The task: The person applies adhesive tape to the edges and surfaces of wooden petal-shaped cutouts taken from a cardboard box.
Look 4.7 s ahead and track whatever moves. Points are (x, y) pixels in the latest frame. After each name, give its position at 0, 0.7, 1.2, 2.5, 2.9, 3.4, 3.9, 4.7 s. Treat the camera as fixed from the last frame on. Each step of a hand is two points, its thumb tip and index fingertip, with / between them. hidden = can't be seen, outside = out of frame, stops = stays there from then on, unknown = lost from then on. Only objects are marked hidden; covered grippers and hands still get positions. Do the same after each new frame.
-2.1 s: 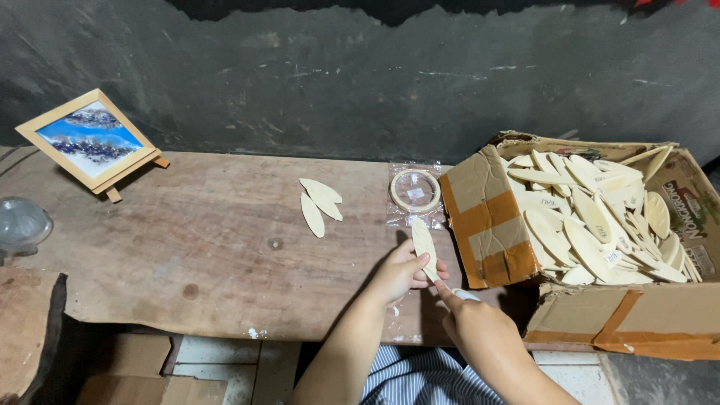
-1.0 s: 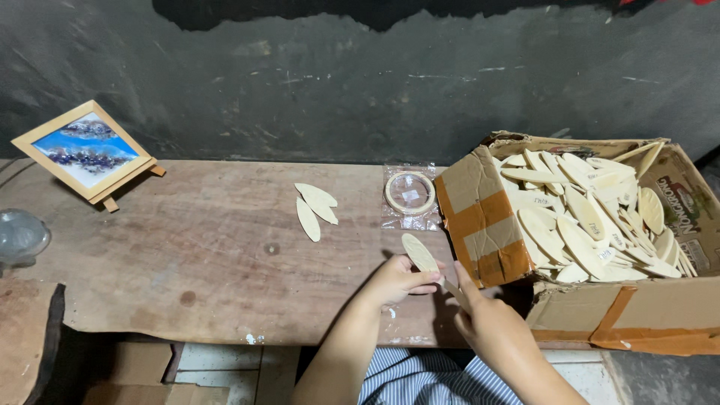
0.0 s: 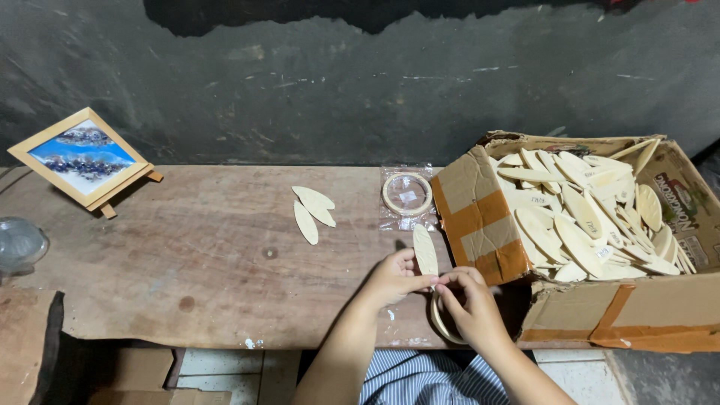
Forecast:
wooden petal cutout: (425, 252) (425, 258) (423, 259) (399, 244) (382, 234) (397, 241) (309, 211) (294, 213)
roll of adhesive tape: (449, 316) (450, 312) (451, 311) (459, 305) (455, 299) (457, 297) (458, 296) (446, 306)
left hand: (437, 280)/(435, 259) (429, 288)/(431, 269) (427, 288)/(429, 275) (413, 265)/(412, 252) (405, 250)/(400, 240) (417, 261)/(411, 250) (327, 233)/(322, 222) (418, 291)/(420, 275)
right hand: (440, 288)/(439, 284) (433, 294)/(432, 289) (433, 295)/(430, 290) (423, 294)/(435, 274) (420, 296)/(419, 279) (419, 300)/(423, 260) (418, 299)/(421, 264) (441, 302)/(445, 281)

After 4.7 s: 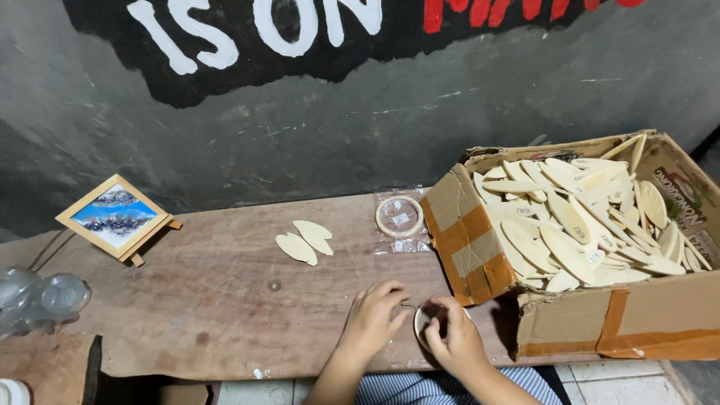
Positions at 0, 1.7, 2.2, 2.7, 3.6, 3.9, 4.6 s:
roll of adhesive tape: (439, 326) (431, 308) hidden hidden (441, 347) (452, 372) (422, 369)
left hand: (408, 313)/(409, 297) (561, 253)/(540, 222) (578, 260)/(559, 224) (541, 239)/(543, 213) (382, 307)/(395, 304) (387, 305)/(402, 298) (388, 319)/(403, 304)
right hand: (434, 322)/(436, 300) (417, 400)/(420, 388) unknown

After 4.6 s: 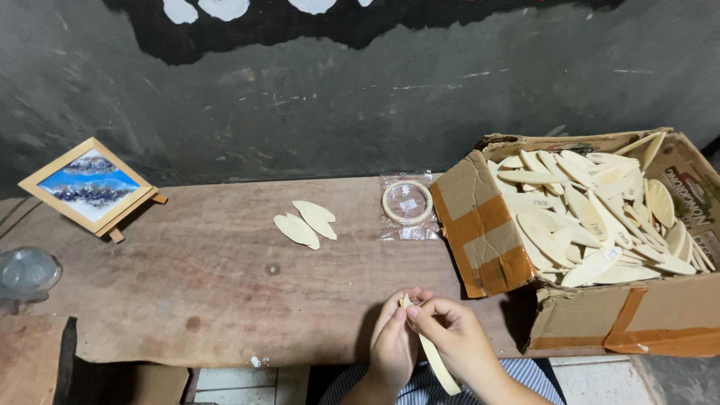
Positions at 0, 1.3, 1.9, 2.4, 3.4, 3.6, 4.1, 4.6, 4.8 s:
roll of adhesive tape: (440, 362) (444, 366) (432, 362) (407, 359) (426, 362) stops
wooden petal cutout: (408, 315) (415, 327) (411, 314) (399, 305) (397, 304) (405, 309) (409, 312) stops
left hand: (400, 309)/(415, 293) (415, 314)/(426, 295) (400, 292)/(414, 281) (389, 284)/(402, 278) (374, 279)/(387, 269) (385, 283)/(399, 274) (393, 284)/(408, 278) stops
right hand: (408, 311)/(416, 330) (412, 318)/(432, 343) (407, 327)/(408, 326) (408, 326)/(423, 298) (428, 370)/(391, 313) (425, 377)/(393, 311) (427, 382)/(397, 317) stops

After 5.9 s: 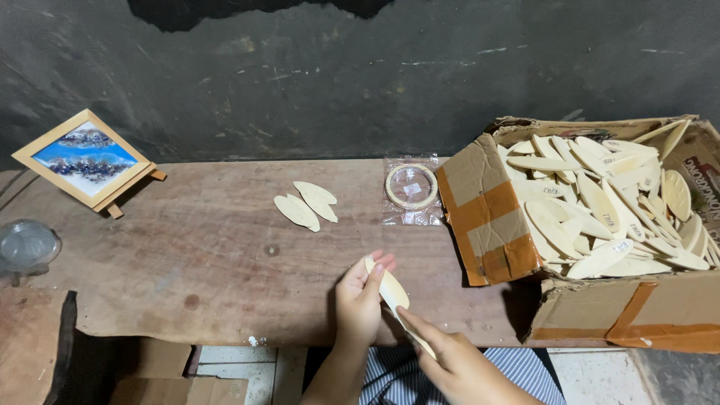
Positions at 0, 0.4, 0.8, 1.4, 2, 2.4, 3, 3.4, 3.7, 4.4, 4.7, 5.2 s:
roll of adhesive tape: (425, 347) (440, 344) (435, 350) (432, 344) hidden hidden hidden (461, 312) (463, 313) (467, 315) (475, 319) (473, 320)
wooden petal cutout: (389, 286) (403, 295) (404, 296) (403, 292) (393, 263) (394, 272) (404, 276) (413, 278) (409, 279) (408, 278) (414, 280) (413, 281)
left hand: (380, 267)/(382, 253) (396, 275)/(402, 262) (397, 275)/(403, 263) (405, 277)/(407, 264) (396, 261)/(398, 237) (394, 267)/(394, 241) (399, 271)/(406, 249) (425, 291)/(424, 268) (420, 290)/(416, 277) stops
right hand: (421, 350)/(397, 308) (430, 364)/(399, 315) (433, 362)/(399, 317) (426, 346)/(401, 307) (434, 327)/(406, 283) (438, 339)/(408, 300) (444, 336)/(417, 299) (454, 331)/(428, 297) (454, 337)/(428, 303) (453, 340)/(430, 306) (461, 345)/(436, 312) (465, 346)/(438, 313)

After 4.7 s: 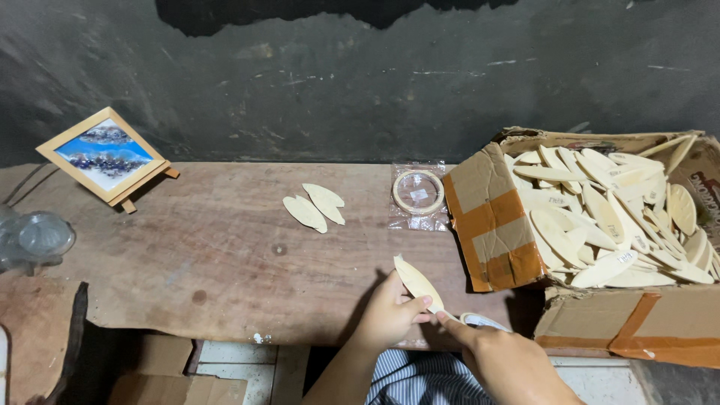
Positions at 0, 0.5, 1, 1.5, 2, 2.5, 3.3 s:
wooden petal cutout: (419, 285) (418, 285) (418, 286) (413, 281) (414, 283) (404, 282) (391, 294)
left hand: (429, 299)/(423, 282) (428, 297)/(422, 276) (437, 312)/(439, 297) (431, 302)/(424, 286) (433, 300)/(428, 284) (431, 303)/(423, 287) (427, 298)/(405, 276)
right hand: (464, 349)/(439, 316) (468, 351)/(442, 318) (466, 346)/(440, 312) (458, 340)/(459, 318) (456, 320)/(448, 301) (438, 313)/(444, 319) (431, 317)/(433, 305)

